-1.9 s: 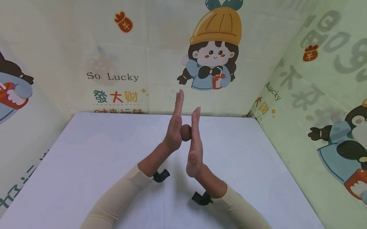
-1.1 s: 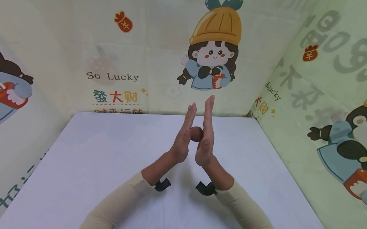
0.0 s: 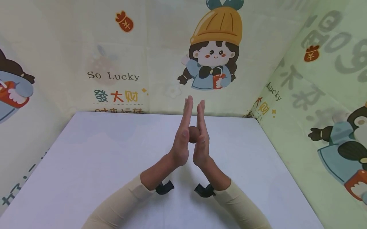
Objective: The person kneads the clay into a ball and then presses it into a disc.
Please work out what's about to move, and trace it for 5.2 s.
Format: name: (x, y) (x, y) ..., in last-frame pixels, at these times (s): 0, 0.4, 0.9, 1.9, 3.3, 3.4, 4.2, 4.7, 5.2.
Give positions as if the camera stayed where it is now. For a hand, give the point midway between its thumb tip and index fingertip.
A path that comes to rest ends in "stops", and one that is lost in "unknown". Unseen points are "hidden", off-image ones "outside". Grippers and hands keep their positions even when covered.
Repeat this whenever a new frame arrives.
brown clay lump: (194, 134) (188, 132) (183, 130) (190, 133) (191, 135) (188, 135) (179, 131) (183, 132) (190, 134)
left hand: (188, 114) (181, 105) (175, 98) (188, 111) (184, 114) (182, 112) (169, 99) (177, 105) (187, 114)
right hand: (201, 120) (194, 125) (190, 128) (198, 123) (198, 121) (196, 123) (186, 130) (190, 129) (199, 121)

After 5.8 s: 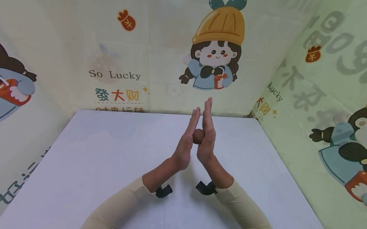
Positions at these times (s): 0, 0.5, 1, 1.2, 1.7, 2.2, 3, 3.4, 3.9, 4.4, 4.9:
brown clay lump: (198, 136) (196, 136) (186, 133) (185, 133) (182, 132) (186, 132) (196, 137) (195, 137) (190, 135) (184, 134) (180, 133)
right hand: (209, 115) (205, 118) (194, 126) (193, 127) (191, 130) (195, 124) (207, 118) (205, 118) (198, 122) (190, 127) (187, 131)

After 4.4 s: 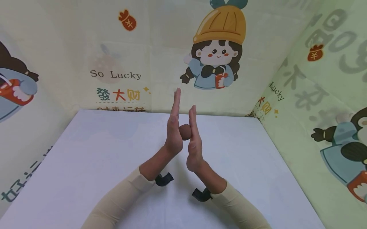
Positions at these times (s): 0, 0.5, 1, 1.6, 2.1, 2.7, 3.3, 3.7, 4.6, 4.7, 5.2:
brown clay lump: (185, 132) (181, 131) (181, 130) (189, 133) (198, 134) (201, 135) (196, 135) (190, 133) (192, 135) (193, 135) (200, 137)
left hand: (176, 101) (169, 98) (171, 99) (185, 109) (194, 118) (197, 122) (189, 114) (181, 104) (189, 111) (191, 112) (197, 121)
right hand: (191, 125) (188, 129) (189, 130) (198, 124) (209, 116) (213, 113) (206, 118) (198, 124) (202, 127) (203, 126) (213, 116)

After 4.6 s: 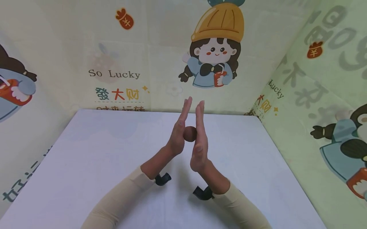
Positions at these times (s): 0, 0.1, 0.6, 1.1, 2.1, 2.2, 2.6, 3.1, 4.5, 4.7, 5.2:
brown clay lump: (190, 134) (191, 134) (197, 135) (195, 135) (183, 134) (181, 134) (181, 133) (187, 134) (191, 139) (189, 138) (184, 136)
left hand: (187, 109) (189, 111) (194, 120) (192, 118) (173, 100) (172, 98) (172, 98) (185, 107) (186, 119) (183, 114) (176, 103)
right hand: (199, 125) (201, 124) (210, 114) (206, 115) (190, 128) (189, 129) (189, 132) (195, 126) (199, 122) (197, 124) (191, 131)

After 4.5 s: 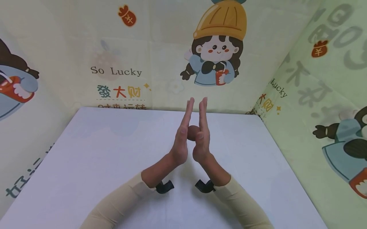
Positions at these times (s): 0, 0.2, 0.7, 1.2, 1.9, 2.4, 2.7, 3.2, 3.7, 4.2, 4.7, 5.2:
brown clay lump: (193, 133) (191, 132) (185, 130) (185, 129) (190, 132) (195, 133) (196, 133) (195, 132) (191, 132) (198, 133) (205, 140) (205, 154)
left hand: (188, 113) (185, 108) (178, 97) (176, 95) (186, 106) (191, 113) (193, 115) (192, 112) (188, 107) (191, 108) (193, 116) (185, 119)
right hand: (201, 117) (199, 119) (193, 125) (193, 124) (197, 121) (204, 114) (207, 112) (205, 113) (198, 119) (199, 118) (199, 130) (201, 148)

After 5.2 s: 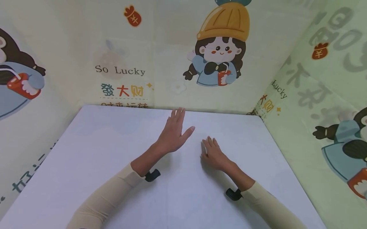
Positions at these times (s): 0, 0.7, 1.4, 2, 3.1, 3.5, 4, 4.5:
brown clay lump: (207, 153) hidden hidden hidden hidden hidden (215, 153) (215, 153)
left hand: (188, 118) (180, 124) (172, 125) (165, 127) (146, 130) (140, 130) (138, 130) (136, 126)
right hand: (203, 147) (202, 139) stops

